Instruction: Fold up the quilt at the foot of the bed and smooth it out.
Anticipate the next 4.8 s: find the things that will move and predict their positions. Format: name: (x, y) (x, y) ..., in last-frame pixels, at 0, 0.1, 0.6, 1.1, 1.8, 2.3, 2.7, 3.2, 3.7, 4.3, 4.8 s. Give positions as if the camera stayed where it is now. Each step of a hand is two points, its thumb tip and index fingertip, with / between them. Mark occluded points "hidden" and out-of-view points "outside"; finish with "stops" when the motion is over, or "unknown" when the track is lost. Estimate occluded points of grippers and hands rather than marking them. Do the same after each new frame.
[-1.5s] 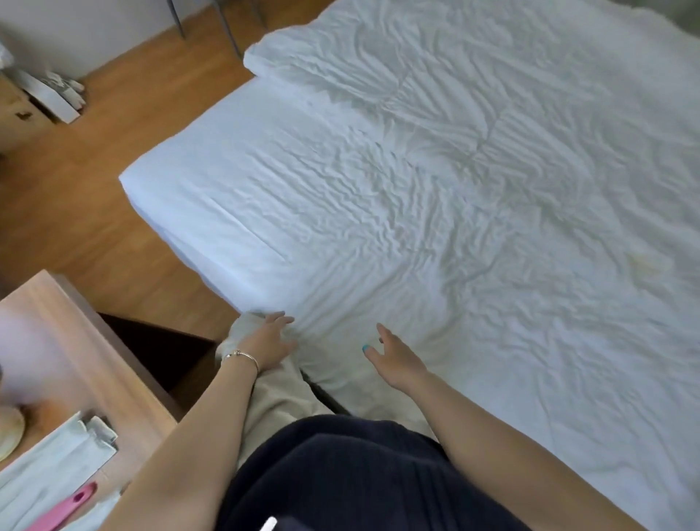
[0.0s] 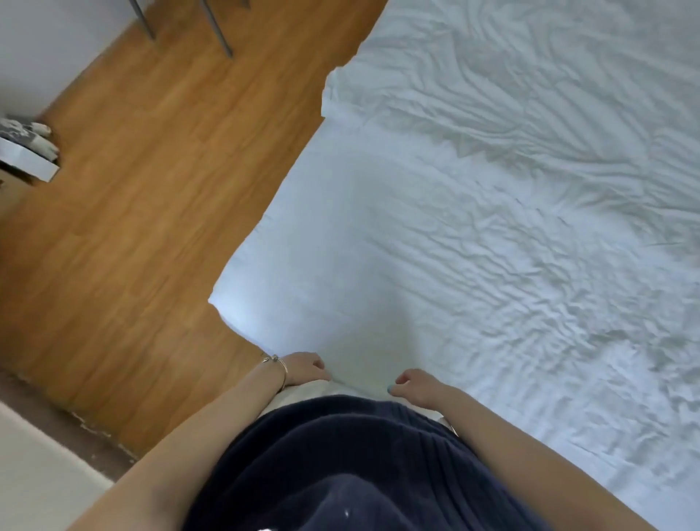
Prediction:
white quilt: (547, 88) (547, 88) (547, 88) (547, 88) (547, 88) (547, 88) (547, 88) (463, 61) (487, 56) (527, 59) (538, 52)
left hand: (328, 375)/(324, 369) (303, 350)/(302, 347) (218, 327)/(219, 325) (126, 254)/(138, 245) (181, 84)/(202, 84) (298, 27)/(319, 28) (351, 37)/(374, 45) (352, 59)/(370, 67) (351, 36)/(373, 45) outside outside
right hand: (390, 388)/(402, 389) (364, 377)/(377, 373) (243, 342)/(267, 339) (150, 271)/(177, 278) (195, 111)/(198, 118) (306, 66)/(341, 76) (316, 89)/(339, 113) (304, 92)/(304, 81) (296, 89)/(304, 108) outside/(438, 9) (408, 25)/(426, 40)

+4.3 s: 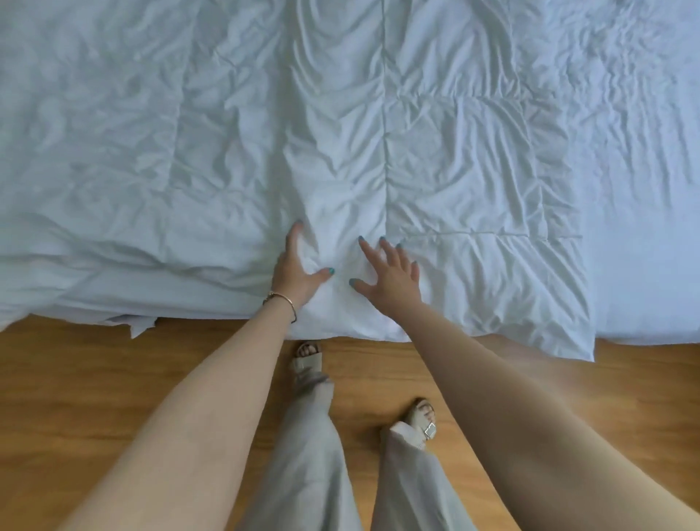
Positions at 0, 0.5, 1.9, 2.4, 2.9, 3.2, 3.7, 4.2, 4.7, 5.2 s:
white quilt: (306, 131) (288, 104) (382, 157) (278, 133) (242, 133) (202, 137) (149, 123) (184, 135) (143, 101) outside
left hand: (332, 267)/(300, 220) (300, 251)/(313, 218) (392, 286)/(378, 245) (301, 241)/(313, 209) (219, 302)/(227, 260) (173, 263)/(204, 244) (167, 301)/(177, 259) (224, 273)/(241, 246) (85, 283)/(97, 250) outside
right hand: (353, 281)/(363, 240) (401, 274)/(419, 238) (460, 289)/(444, 245) (353, 266)/(356, 237) (254, 295)/(254, 266) (256, 270)/(253, 256) (207, 291)/(218, 260) (280, 306)/(285, 272) (119, 289)/(130, 259) outside/(18, 244)

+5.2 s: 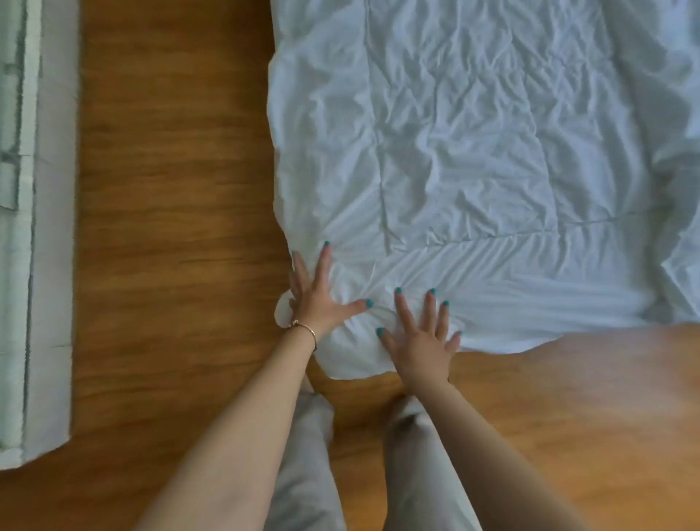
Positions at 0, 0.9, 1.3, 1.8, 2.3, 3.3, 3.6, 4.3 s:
white quilt: (492, 142) (585, 127) (645, 43) outside outside outside outside outside
left hand: (372, 301)/(328, 244) (376, 324)/(389, 275) (432, 245)/(460, 214) outside outside outside outside outside
right hand: (380, 327)/(400, 290) (316, 377)/(389, 303) (562, 323)/(550, 286) outside outside outside outside outside

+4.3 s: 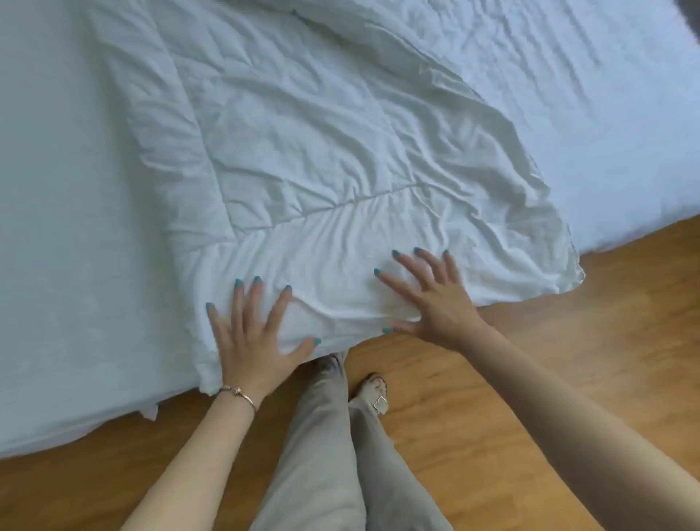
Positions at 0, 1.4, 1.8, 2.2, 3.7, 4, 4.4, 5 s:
white quilt: (328, 164) (522, 108) (522, 108) (522, 108) (522, 108) (522, 108) (522, 108) outside
left hand: (312, 340)/(287, 291) outside outside outside outside outside outside outside
right hand: (389, 324)/(381, 271) outside outside outside outside outside outside outside

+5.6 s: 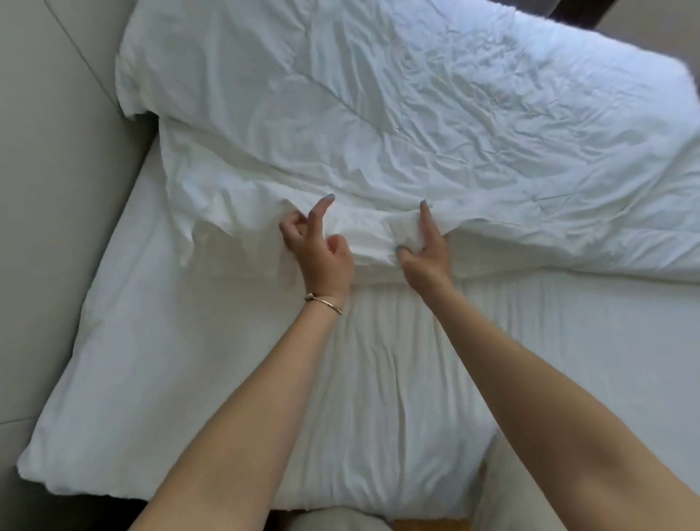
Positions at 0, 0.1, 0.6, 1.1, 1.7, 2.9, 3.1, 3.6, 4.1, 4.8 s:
white quilt: (405, 164) (411, 138) (394, 92) (363, 119) (354, 122) (333, 42) (329, 39) (324, 43) (403, 102) (483, 175)
left hand: (327, 245)/(332, 197) (329, 191)/(341, 139) outside (338, 32)/outside (338, 43)/(323, 2) outside outside outside (410, 14)/(414, 1) (487, 143)/(478, 115)
right hand: (403, 249)/(423, 203) (409, 200)/(432, 150) (378, 8)/outside (352, 82)/(367, 55) (349, 92)/(359, 73) outside outside outside (436, 62)/(447, 55) (499, 149)/(510, 130)

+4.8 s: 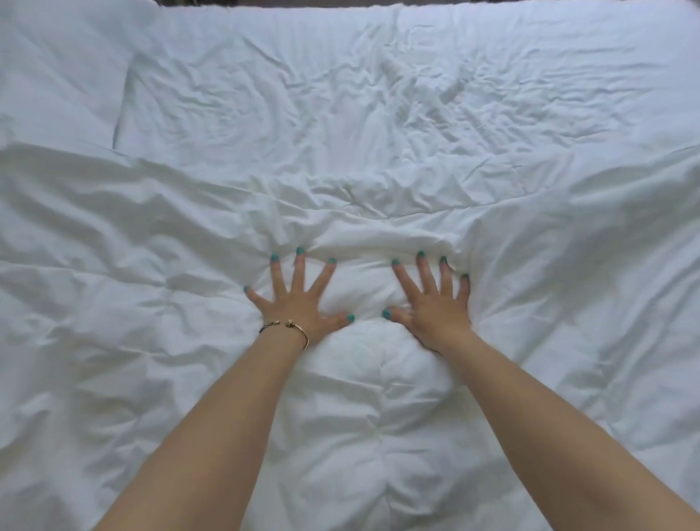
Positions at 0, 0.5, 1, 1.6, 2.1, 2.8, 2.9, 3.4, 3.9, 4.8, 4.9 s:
white quilt: (372, 350) (361, 336) (362, 350) (388, 348) (404, 347) (466, 330) (456, 317) (423, 304) (418, 298) (330, 292) (320, 298)
left hand: (354, 312)/(329, 258) (358, 302)/(324, 251) (356, 299)/(325, 252) (354, 304)/(324, 252) (346, 300)/(318, 249) (417, 282)/(406, 226) (402, 241)/(382, 206) (370, 226)/(347, 193) (407, 205)/(395, 178) (279, 244)/(262, 206) (282, 248)/(263, 214)
right hand: (384, 306)/(399, 260) (376, 303)/(395, 256) (373, 301)/(393, 253) (371, 304)/(392, 253) (370, 303)/(387, 251) (520, 280)/(489, 223) (502, 239)/(503, 209) (448, 210)/(474, 182) (416, 211)/(415, 183) (326, 226)/(330, 184) (327, 228)/(331, 191)

